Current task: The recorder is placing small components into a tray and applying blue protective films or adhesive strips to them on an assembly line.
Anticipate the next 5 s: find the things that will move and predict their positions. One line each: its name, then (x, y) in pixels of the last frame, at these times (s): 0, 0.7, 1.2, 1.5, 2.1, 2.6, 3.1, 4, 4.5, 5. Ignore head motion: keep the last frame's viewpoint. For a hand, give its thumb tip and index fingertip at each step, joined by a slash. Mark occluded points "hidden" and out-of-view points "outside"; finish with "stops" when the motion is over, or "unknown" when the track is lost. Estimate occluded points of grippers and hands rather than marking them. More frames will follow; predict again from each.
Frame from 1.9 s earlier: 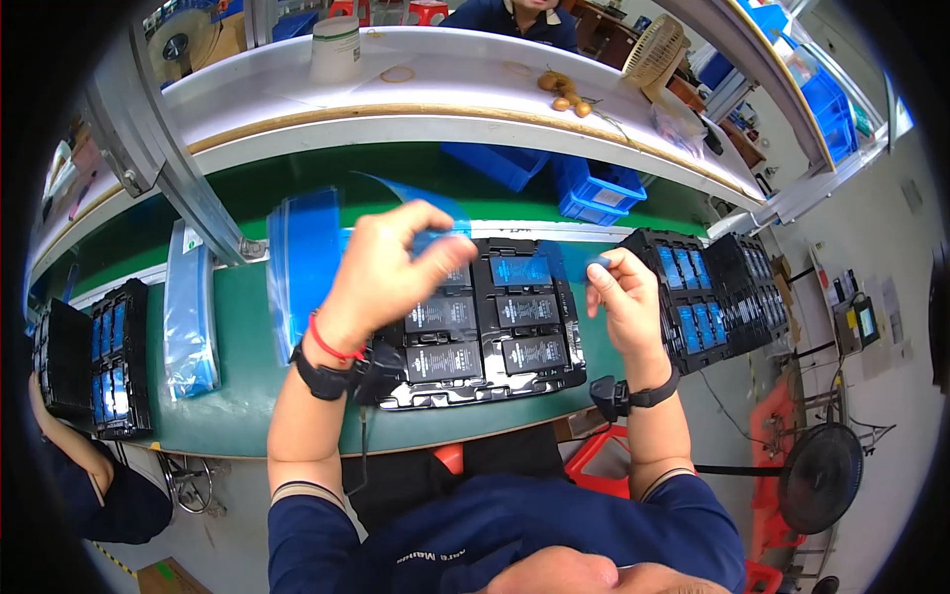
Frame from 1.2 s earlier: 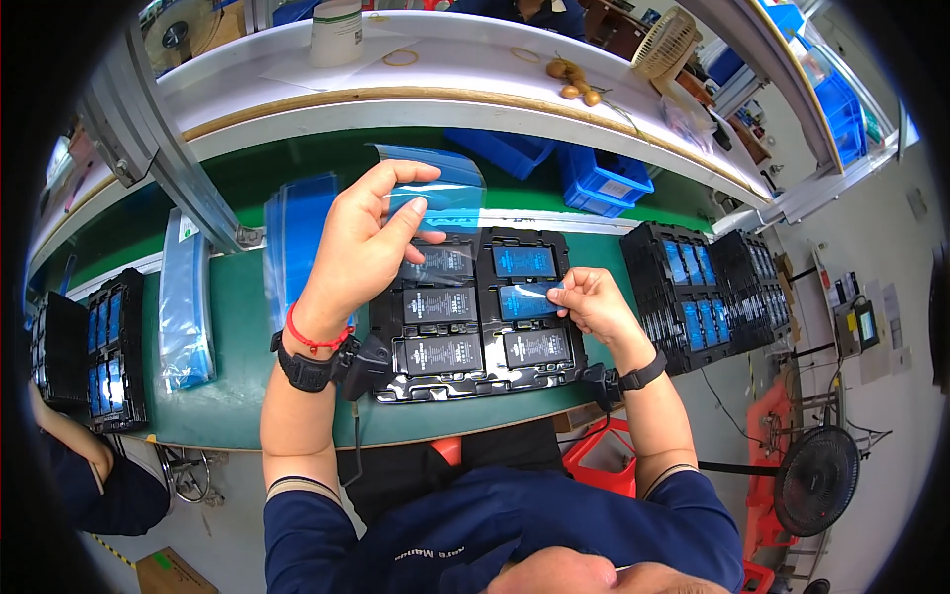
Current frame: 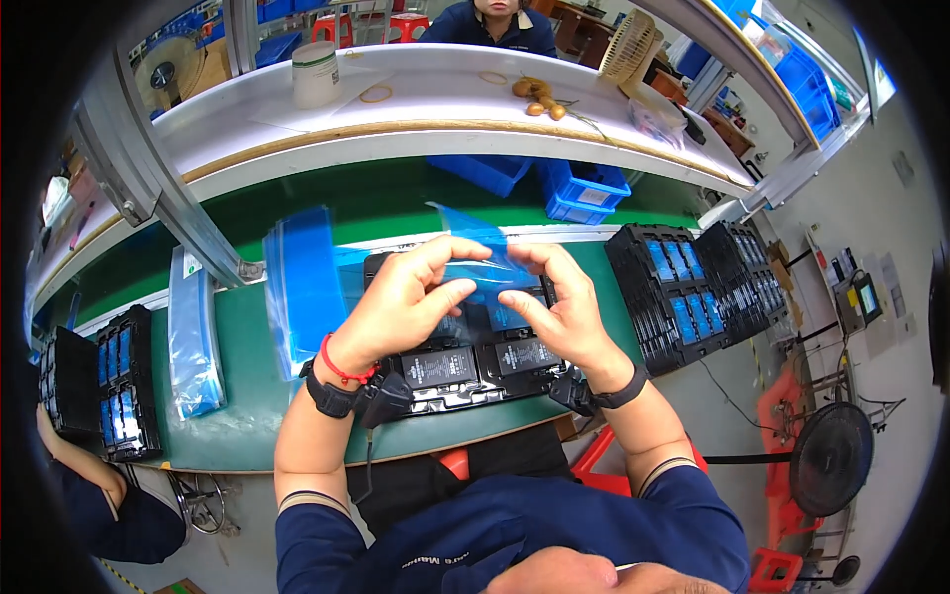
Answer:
clear film backing sheet: (478, 264) (408, 252) (401, 228) (405, 237) (412, 234) (459, 267) (394, 258) (266, 207) (277, 205) hidden
blue protective film piece: (497, 278) (546, 332) (524, 357) stops
blue protective film piece: hidden hidden hidden hidden hidden (475, 271) (497, 236) (431, 277) stops
left hand: (469, 288)/(483, 256) (391, 224)/(401, 219) (385, 232)/(391, 197) (390, 236)/(395, 203) (396, 235)/(400, 203) (447, 292)/(456, 219) (388, 244)/(365, 236) (237, 220)/(240, 189) (248, 220)/(254, 187) unknown
right hand: (504, 297)/(515, 256) (571, 321)/(576, 322) (549, 342)/(564, 347) (547, 343)/(563, 348) (543, 349)/(555, 344) (498, 288)/(505, 252) (516, 235)/(525, 231) (449, 264)/(461, 267) stops

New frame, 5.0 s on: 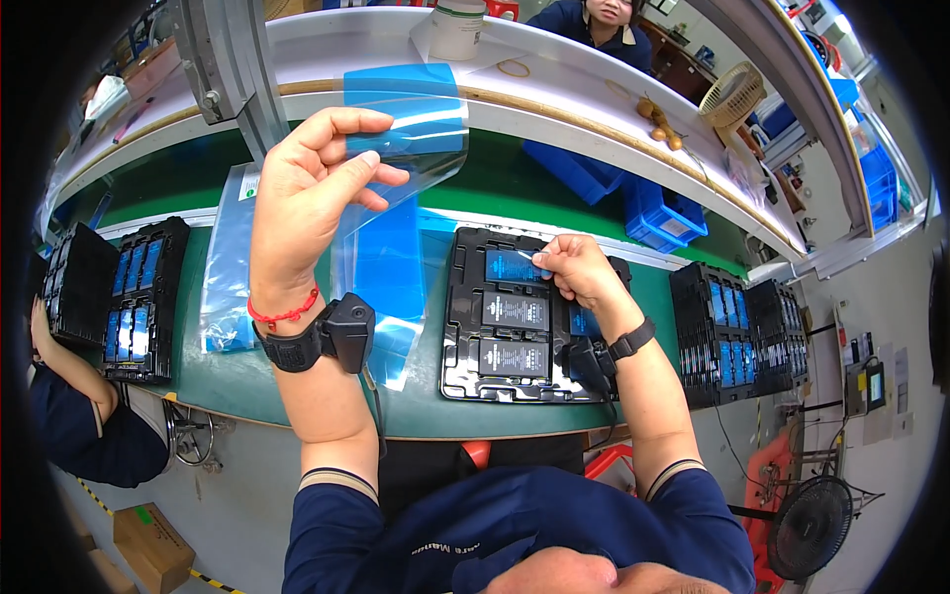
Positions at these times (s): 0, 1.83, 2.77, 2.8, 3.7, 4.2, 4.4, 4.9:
clear film backing sheet: hidden (425, 173) (426, 163) (427, 162) (539, 257) (479, 283) (501, 309) (489, 323)
blue protective film piece: hidden (439, 128) (444, 146) (446, 145) (552, 259) (609, 228) (568, 251) (568, 268)
right hand: (534, 257)/(544, 262) (540, 301)/(551, 305) (533, 303)/(543, 303) (533, 303)/(544, 304) (565, 283)/(568, 268) (622, 259)/(627, 254) (555, 291)/(570, 270) (596, 280)/(603, 274)

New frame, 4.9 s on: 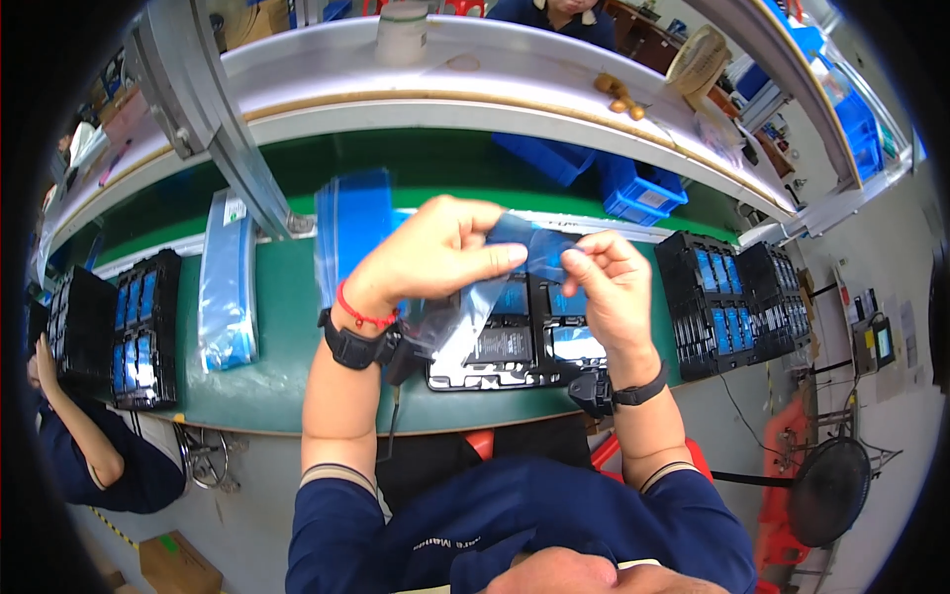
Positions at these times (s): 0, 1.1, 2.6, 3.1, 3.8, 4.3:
clear film backing sheet: (463, 309) (441, 237) (439, 242) (441, 244) (444, 248) (439, 256)
blue protective film piece: (534, 248) (499, 341) (501, 339) (501, 343) stops
left hand: (519, 256)/(528, 234) (470, 199)/(468, 167) (468, 200)/(469, 167) (474, 204)/(473, 170) (469, 206)/(470, 174) (469, 218)/(469, 193)
right hand: (567, 257)/(575, 251) (523, 332)/(538, 336) (529, 330)/(544, 334) (525, 334)/(537, 339) (531, 333)/(548, 300) (604, 312)/(617, 307)

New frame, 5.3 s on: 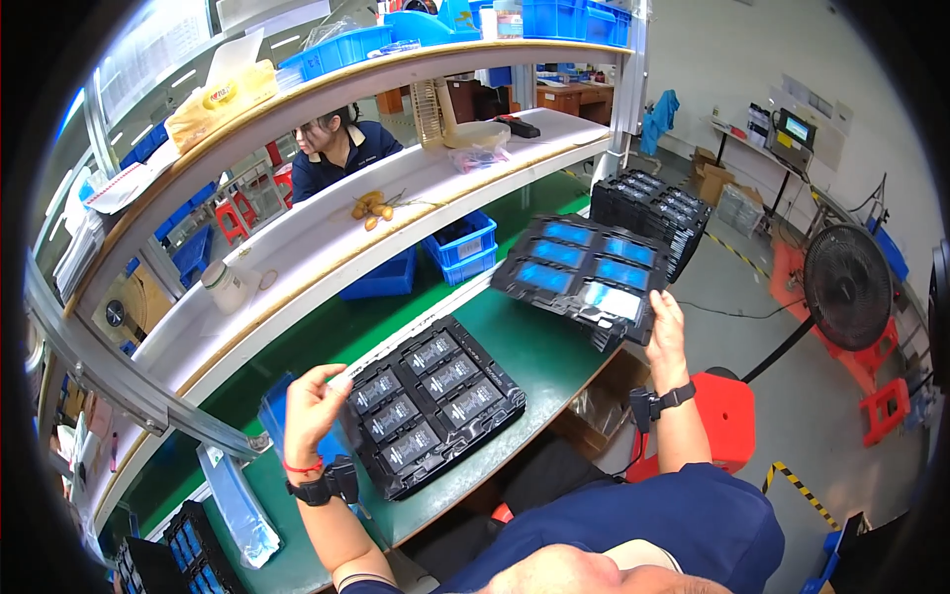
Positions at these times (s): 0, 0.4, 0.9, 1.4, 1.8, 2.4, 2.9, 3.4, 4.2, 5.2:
clear film backing sheet: hidden hidden hidden (309, 436) (334, 423) (474, 405) (468, 416) (469, 416) (469, 418) (529, 388)
blue protective film piece: (567, 233) (602, 232) (585, 233) (593, 233) (582, 235) stops
blue protective film piece: (558, 254) (585, 242) (570, 246) (581, 244) (567, 246) stops
blue protective film piece: (543, 278) (567, 254) (552, 258) (566, 257) (551, 258) stops
left hand: (348, 385)/(346, 371) (410, 409)/(397, 388) (368, 402)/(366, 386) (301, 433)/(259, 405) (427, 431)/(440, 405) (472, 417)/(472, 392) (403, 393)/(414, 363) (405, 397)/(414, 375) (407, 403)/(412, 383) (399, 403)/(403, 386)
right hand: (655, 291)/(647, 284) (643, 296)/(645, 299) (635, 296)/(653, 287) (643, 292)/(663, 264) (509, 351)/(506, 322) (466, 408)/(455, 399) (468, 409)/(451, 407) (469, 410)/(451, 408) (468, 410)/(452, 409) (539, 378)/(526, 376)

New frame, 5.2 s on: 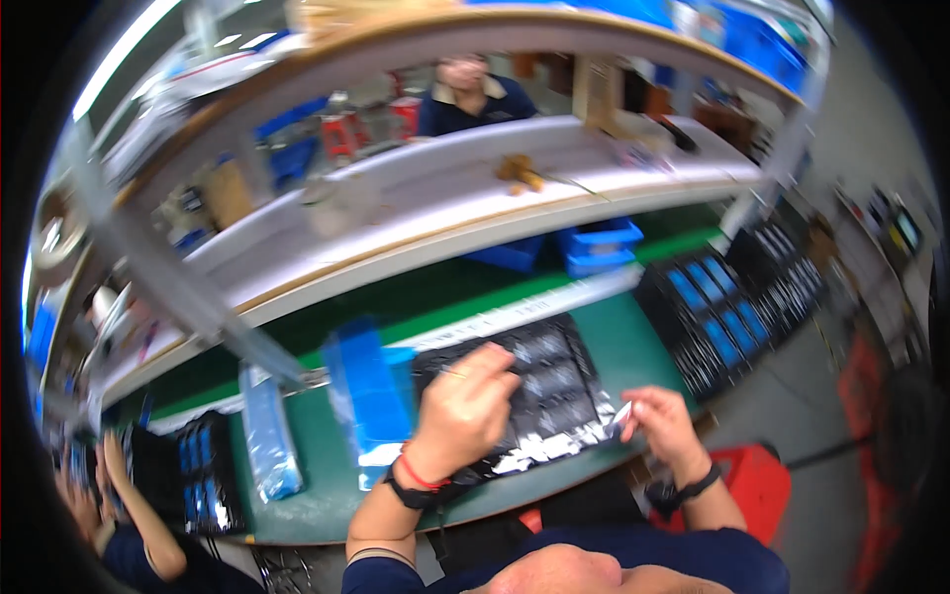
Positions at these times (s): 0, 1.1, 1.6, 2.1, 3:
clear sheet with blue films: hidden (370, 371) (370, 371) (367, 371) (458, 359)
left hand: (497, 396)/(510, 380) (412, 379)/(403, 340) (383, 390)/(354, 347) (375, 362)/(370, 348) (435, 331)/(437, 295)
right hand: (637, 408)/(624, 401) (648, 456)/(657, 441) (567, 459)/(557, 438) (572, 469)/(562, 445) (529, 441)/(532, 371)

